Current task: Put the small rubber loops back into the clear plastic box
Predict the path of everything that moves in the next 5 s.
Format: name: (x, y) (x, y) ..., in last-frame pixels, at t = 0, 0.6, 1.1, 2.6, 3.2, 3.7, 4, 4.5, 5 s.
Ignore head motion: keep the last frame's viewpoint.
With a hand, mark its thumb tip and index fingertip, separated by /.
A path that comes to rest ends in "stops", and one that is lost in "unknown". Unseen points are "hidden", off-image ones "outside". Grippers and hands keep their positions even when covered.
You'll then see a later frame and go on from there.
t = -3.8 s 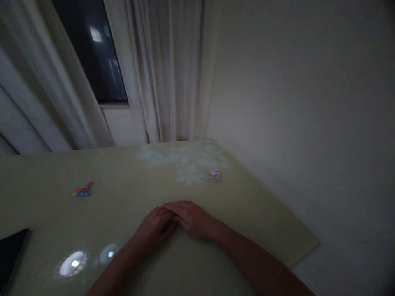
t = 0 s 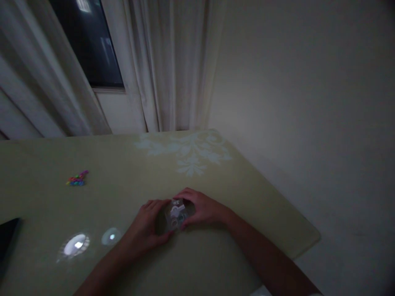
clear plastic box: (177, 218) (173, 217) (155, 197) (160, 200) (158, 191) (148, 191) (151, 191) (147, 196) (150, 194)
clear lid with white sticker: (177, 209) (177, 207) (195, 183) stops
bunch of small rubber loops: (177, 221) (174, 220) (155, 198) (161, 202) (166, 208) (165, 212) (164, 212) (169, 209) (175, 207)
left hand: (168, 228)/(172, 203) (169, 227)/(173, 200) (152, 204)/(156, 185) (152, 210)/(171, 195) (148, 204)/(164, 190) (148, 198)/(141, 181) (149, 196)/(142, 182) (153, 196)/(153, 188) (171, 221)/(170, 201)
right hand: (180, 231)/(172, 200) (181, 229)/(173, 199) (191, 195)/(195, 177) (177, 211)/(175, 201) (176, 211)/(175, 202) (167, 224)/(167, 199) (159, 236)/(158, 203) (162, 212)/(165, 207) (174, 203)/(167, 202)

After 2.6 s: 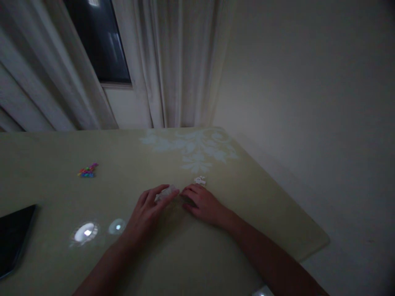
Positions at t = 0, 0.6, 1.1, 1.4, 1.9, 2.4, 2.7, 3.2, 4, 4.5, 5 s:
clear plastic box: (166, 195) (163, 187) (154, 186) (157, 186) (153, 191) (156, 189) stops
bunch of small rubber loops: (166, 197) (171, 204) (170, 207) (169, 207) (174, 205) (180, 203) (181, 207) (180, 206) (174, 204) (175, 201) (176, 206)
left hand: (157, 204)/(176, 191) (154, 199)/(170, 186) (154, 192)/(147, 176) (155, 191)/(148, 177) (159, 191)/(159, 183) (176, 216)/(175, 196) (175, 216)/(176, 203) (168, 254)/(172, 233) (175, 207)/(174, 205) (170, 206)/(173, 200) (170, 220)/(173, 197)
right hand: (182, 206)/(180, 197) (181, 207)/(180, 197) (173, 219)/(172, 195) (164, 230)/(163, 198) (167, 207)/(170, 202) (179, 199)/(172, 197) (179, 199)/(173, 198) (180, 198)/(175, 192) (173, 208)/(173, 206) (180, 199)/(170, 198) (185, 219)/(176, 195)

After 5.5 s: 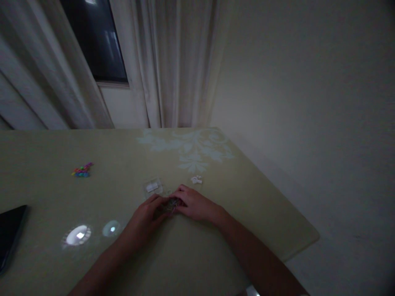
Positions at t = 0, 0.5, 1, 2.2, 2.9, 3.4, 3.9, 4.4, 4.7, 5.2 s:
left hand: (171, 211)/(174, 203) (169, 209)/(172, 205) (168, 208)/(170, 206) (161, 199)/(166, 196) (157, 216)/(165, 201) (168, 206)/(169, 202) (166, 202)/(168, 202) (161, 201)/(168, 196) (161, 203)/(167, 197) (169, 206)/(170, 202)
right hand: (173, 211)/(166, 204) (171, 208)/(170, 204) (171, 206)/(171, 204) (174, 195)/(165, 193) (169, 216)/(165, 192) (168, 207)/(166, 202) (172, 200)/(166, 200) (174, 194)/(167, 191) (174, 203)/(168, 192) (169, 206)/(166, 202)

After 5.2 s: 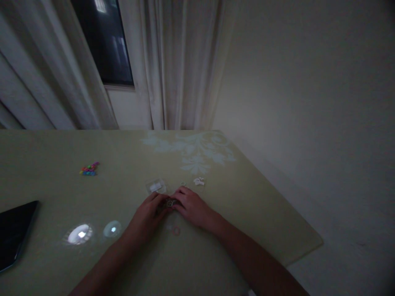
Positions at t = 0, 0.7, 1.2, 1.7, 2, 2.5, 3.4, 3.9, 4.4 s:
left hand: (171, 206)/(172, 203) (163, 199)/(169, 198) (170, 210)/(175, 204) (164, 201)/(174, 197) (160, 202)/(170, 195) (167, 211)/(169, 197) (161, 200)/(169, 194) (169, 208)/(176, 206) (155, 201)/(160, 196)
right hand: (171, 207)/(168, 203) (176, 200)/(168, 195) (169, 220)/(166, 201) (173, 197)/(168, 196) (183, 191)/(176, 186) (169, 211)/(168, 193) (178, 195)/(168, 193) (178, 206)/(174, 202) (175, 203)/(174, 200)

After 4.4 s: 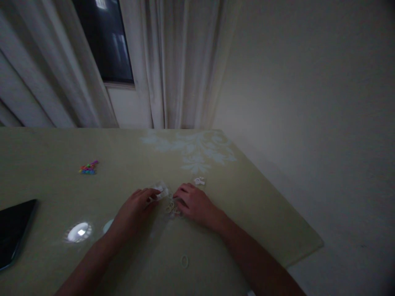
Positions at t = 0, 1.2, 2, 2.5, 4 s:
bunch of small rubber loops: (173, 207) (174, 206) (172, 200) (171, 199) (177, 200)
left hand: (154, 200)/(160, 194) (167, 208)/(169, 213) (166, 200)/(168, 201) (165, 197)/(168, 197) (163, 197)/(166, 194)
right hand: (175, 202)/(174, 199) (174, 201)/(175, 199) (169, 199)/(169, 197) (170, 195)/(169, 197) (177, 186)/(178, 187)

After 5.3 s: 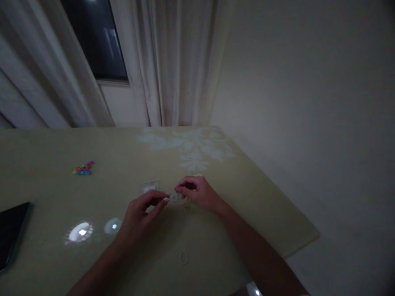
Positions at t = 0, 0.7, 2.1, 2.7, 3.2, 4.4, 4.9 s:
bunch of small rubber loops: (177, 199) (180, 197) (171, 200) (169, 200) (168, 198) (166, 200) (174, 208)
left hand: (166, 200)/(168, 200) (167, 201)/(168, 201) (167, 202)/(169, 194) (168, 201)/(169, 202) (165, 199)/(167, 197) (164, 199)/(170, 197) (140, 191)/(147, 184)
right hand: (176, 190)/(176, 192) (189, 192)/(188, 193) (170, 203)/(173, 201) (168, 200)/(169, 198) (167, 199)/(167, 194) (166, 200)/(166, 200) (169, 193)/(169, 196)

